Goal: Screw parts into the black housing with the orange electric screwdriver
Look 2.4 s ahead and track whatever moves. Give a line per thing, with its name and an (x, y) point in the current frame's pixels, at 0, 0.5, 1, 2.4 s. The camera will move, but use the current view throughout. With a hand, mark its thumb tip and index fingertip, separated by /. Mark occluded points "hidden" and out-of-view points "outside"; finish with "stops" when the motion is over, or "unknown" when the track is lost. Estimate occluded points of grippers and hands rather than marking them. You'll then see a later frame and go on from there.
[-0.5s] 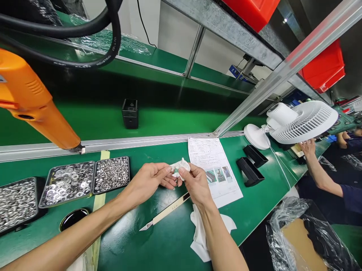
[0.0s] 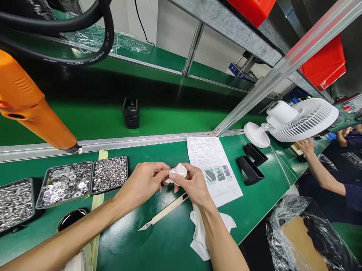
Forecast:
small green-stained white wipe: (178, 172) (178, 171) (184, 172) (176, 165)
left hand: (173, 170)/(171, 177) (174, 169)/(171, 176) (176, 162)/(176, 176) (136, 144)/(173, 168)
right hand: (168, 175)/(173, 175) (170, 170)/(174, 177) (177, 166)/(179, 177) (178, 172)/(173, 162)

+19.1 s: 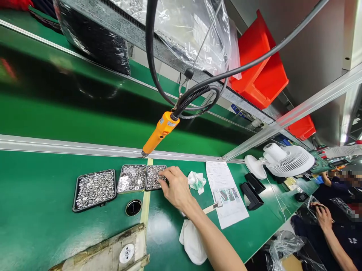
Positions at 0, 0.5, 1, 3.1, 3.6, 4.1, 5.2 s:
black plastic housing: hidden hidden outside hidden hidden (126, 264) (127, 257)
right hand: (161, 179)/(158, 175) (159, 180)/(157, 183) (132, 266)/(126, 250) (163, 190)/(155, 184) (168, 196)/(161, 189) outside/(152, 225) (148, 256)/(139, 234)

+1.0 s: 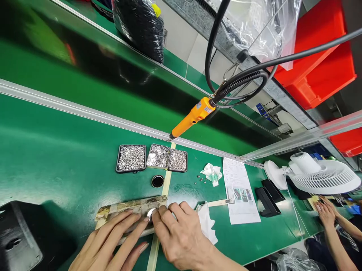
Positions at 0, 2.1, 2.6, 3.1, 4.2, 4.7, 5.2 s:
black plastic housing: (25, 237) hidden hidden (155, 222) (152, 218) (159, 216) (156, 216)
right hand: (157, 226)/(153, 212) (186, 172)/(180, 165) (189, 178)/(184, 170) (170, 235)/(179, 197) (168, 223)/(164, 202) (171, 238)/(174, 195) (184, 119)/(202, 109)

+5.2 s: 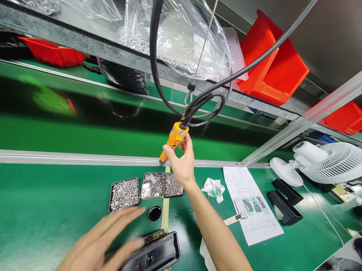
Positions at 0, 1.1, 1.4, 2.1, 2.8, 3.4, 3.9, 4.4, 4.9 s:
orange electric screwdriver: (174, 140) (199, 156) (196, 158) (195, 158) (194, 159) (197, 164) (198, 167) (185, 178) (181, 178)
small metal washer: hidden (143, 217) (145, 229) (149, 260) stops
small silver screw: hidden hidden hidden hidden hidden hidden (149, 212) (139, 219) (140, 217)
left hand: (138, 239)/(142, 207) (145, 210)/(142, 217) (133, 268)/(144, 263) outside/(147, 263) (121, 210)/(125, 205) (129, 198)/(128, 198) (147, 214)/(145, 215) (141, 225)/(145, 227) (142, 220)/(144, 228)
right hand: (165, 145)/(184, 131) (188, 157)/(186, 160) (183, 160)/(180, 158) (181, 160)/(179, 151) (181, 161)/(180, 149) (181, 163)/(177, 154) (194, 152)/(184, 153) (169, 176)/(161, 172) (146, 178)/(147, 173)

